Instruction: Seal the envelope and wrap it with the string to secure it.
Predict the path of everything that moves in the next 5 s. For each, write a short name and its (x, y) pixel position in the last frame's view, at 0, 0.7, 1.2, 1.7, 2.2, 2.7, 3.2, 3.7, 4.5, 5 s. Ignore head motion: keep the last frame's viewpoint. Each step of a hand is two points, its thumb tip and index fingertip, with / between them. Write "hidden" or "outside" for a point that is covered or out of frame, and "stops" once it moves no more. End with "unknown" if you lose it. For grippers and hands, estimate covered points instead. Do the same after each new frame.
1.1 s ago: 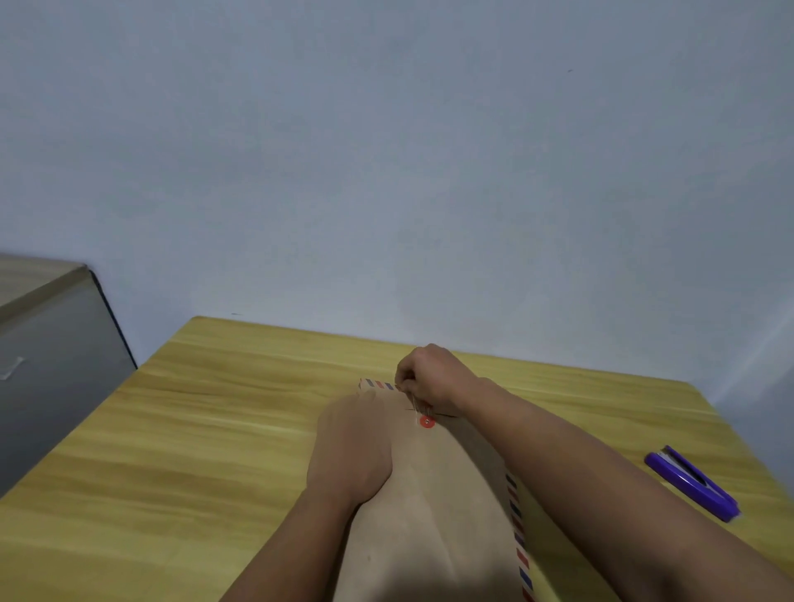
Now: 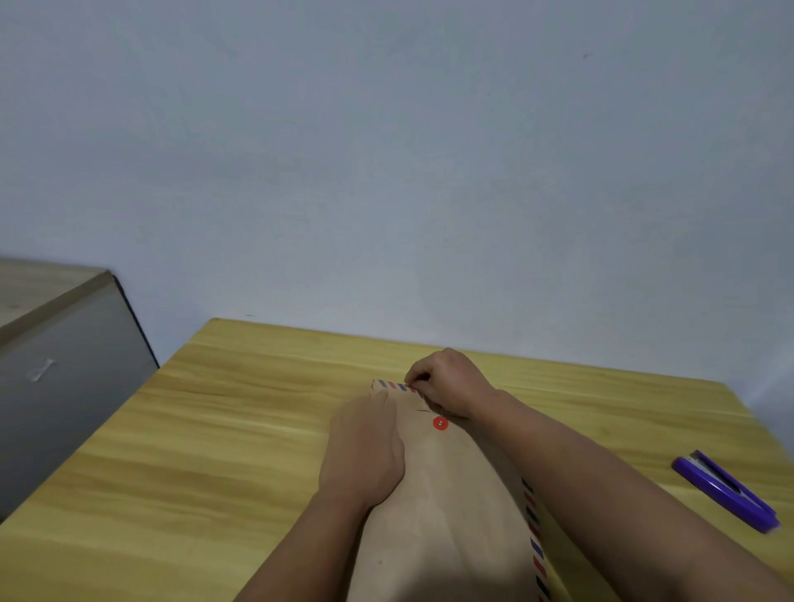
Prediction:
brown airmail envelope with string closure: (445, 496) (441, 503) (443, 504) (441, 509) (442, 503) (443, 498) (446, 501) (444, 500) (496, 453) (471, 456)
left hand: (394, 431)/(391, 404) (393, 433)/(390, 410) (394, 432)/(390, 407) (393, 435)/(389, 411) (395, 433)/(390, 411) (393, 435)/(389, 411) (398, 433)/(394, 407) (398, 431)/(397, 406) (507, 385)/(523, 342) (422, 361)/(406, 299)
right hand: (419, 379)/(410, 380) (489, 401)/(474, 406) (495, 446)/(492, 455) (459, 454)/(458, 450) (427, 419)/(419, 410) (454, 388)/(451, 394) (463, 394)/(463, 397) (507, 416)/(522, 423) (561, 272)/(548, 301) (554, 420)/(584, 365)

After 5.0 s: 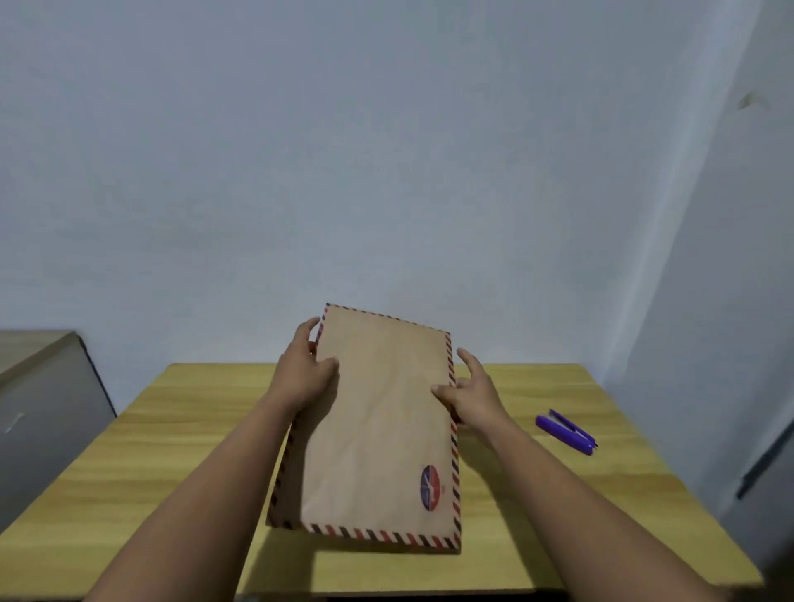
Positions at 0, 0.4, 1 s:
brown airmail envelope with string closure: (376, 425) (395, 469) (392, 440)
left hand: (334, 360)/(321, 320) (373, 439)/(362, 417) (372, 412)/(363, 392)
right hand: (431, 392)/(453, 354) (418, 431)/(436, 411) (412, 405)/(433, 387)

